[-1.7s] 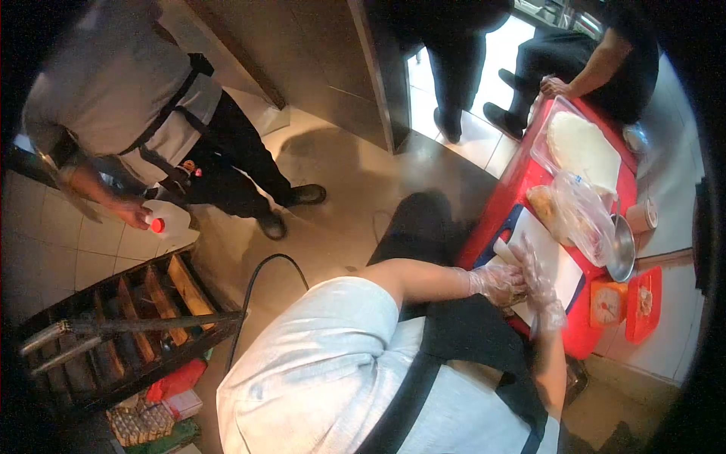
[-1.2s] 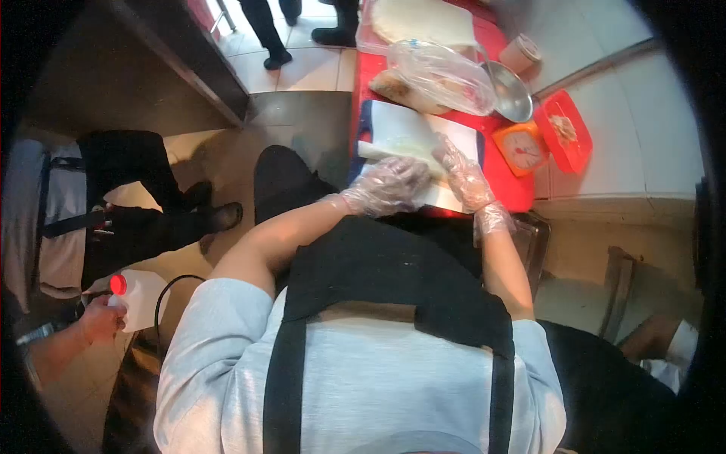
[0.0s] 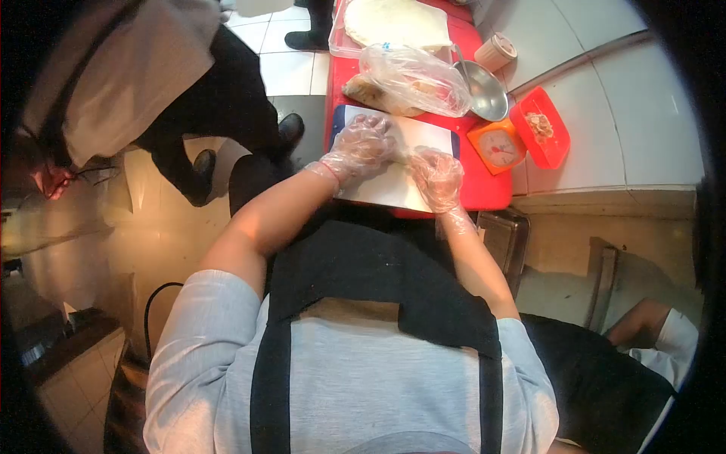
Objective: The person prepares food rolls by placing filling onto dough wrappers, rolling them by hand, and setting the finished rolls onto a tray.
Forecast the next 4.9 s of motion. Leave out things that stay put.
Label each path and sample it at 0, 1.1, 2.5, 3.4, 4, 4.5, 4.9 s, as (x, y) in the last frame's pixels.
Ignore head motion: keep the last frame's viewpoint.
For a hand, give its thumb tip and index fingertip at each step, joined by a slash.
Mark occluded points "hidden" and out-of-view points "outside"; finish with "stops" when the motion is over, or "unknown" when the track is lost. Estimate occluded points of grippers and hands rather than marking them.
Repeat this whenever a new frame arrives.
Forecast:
pale filled spring roll: (402, 160) (395, 181) (403, 148) (433, 149) (440, 166) (440, 174) (437, 173)
left hand: (388, 158)/(392, 148) (390, 213)/(400, 174) (381, 141)/(386, 119) (478, 143)/(461, 144) (470, 183)/(459, 163) (475, 213)/(477, 177) (463, 215)/(473, 171)
right hand: (416, 165)/(412, 156) (401, 214)/(411, 180) (421, 163)/(429, 141) (402, 204)/(382, 193) (456, 186)/(434, 152) (460, 181)/(435, 132) (447, 179)/(441, 169)

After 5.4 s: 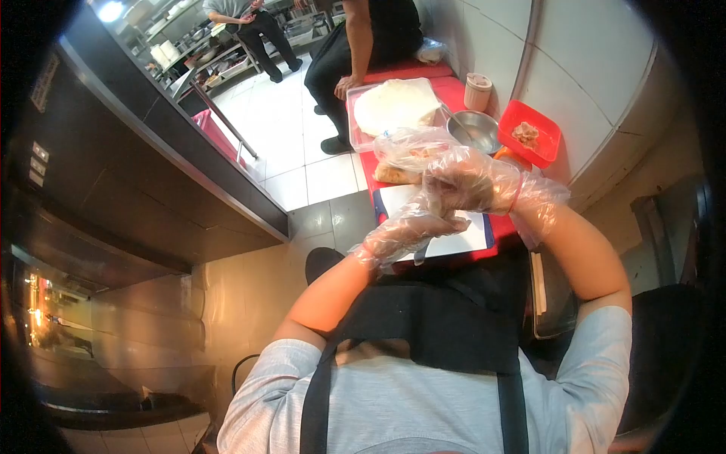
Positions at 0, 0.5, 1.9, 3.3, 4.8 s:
pale filled spring roll: (431, 208) (431, 209) (420, 209) (418, 210) (406, 207)
left hand: (466, 225)/(462, 196) (468, 211)/(463, 189) (461, 220)/(451, 165) (454, 216)/(462, 189) (436, 222)/(450, 192)
right hand: (436, 195)/(425, 182) (437, 194)/(439, 188) (438, 195)/(429, 187) (446, 213)/(431, 184) (440, 221)/(417, 185)

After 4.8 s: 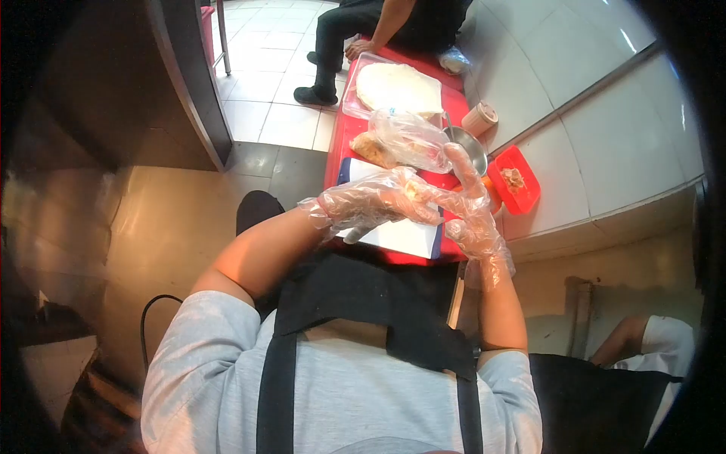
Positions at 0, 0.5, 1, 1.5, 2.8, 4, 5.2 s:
pale filled spring roll: (406, 195) (415, 195) (412, 175) (466, 170) (419, 198) (424, 201) (394, 208)
left hand: (434, 225)/(445, 199) (432, 213)/(445, 210) (437, 179)/(441, 172) (414, 232)/(394, 222) (434, 220)/(435, 202) (436, 220)/(442, 208) (335, 157)/(337, 164)
right hand: (445, 226)/(426, 180) (417, 222)/(415, 184) (452, 208)/(413, 207) (459, 149)/(463, 153) (427, 211)/(421, 182) (431, 223)/(433, 202) (475, 224)/(478, 211)

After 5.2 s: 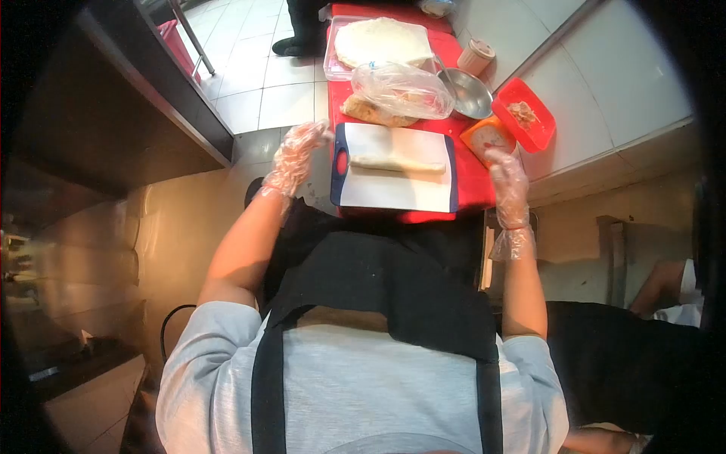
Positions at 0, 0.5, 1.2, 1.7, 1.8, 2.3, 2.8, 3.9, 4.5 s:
pale filled spring roll: (397, 166) (408, 167) (407, 176) (407, 175) (402, 175) (490, 201) (498, 254) stops
left hand: (321, 126)/(327, 133) (390, 174)/(390, 160) (402, 182)/(403, 171) (391, 182)/(389, 170) (372, 173)/(371, 166) (397, 137)/(412, 119) (389, 189)/(394, 166) (380, 181)/(380, 159) (383, 163)/(380, 134)
right hand: (487, 168)/(488, 153) (425, 179)/(425, 159) (415, 185)/(415, 168) (417, 188)/(421, 173) (422, 190)/(426, 174) (474, 209)/(477, 178) (496, 243)/(497, 241) (497, 235)/(505, 222) (422, 47)/(422, 47)

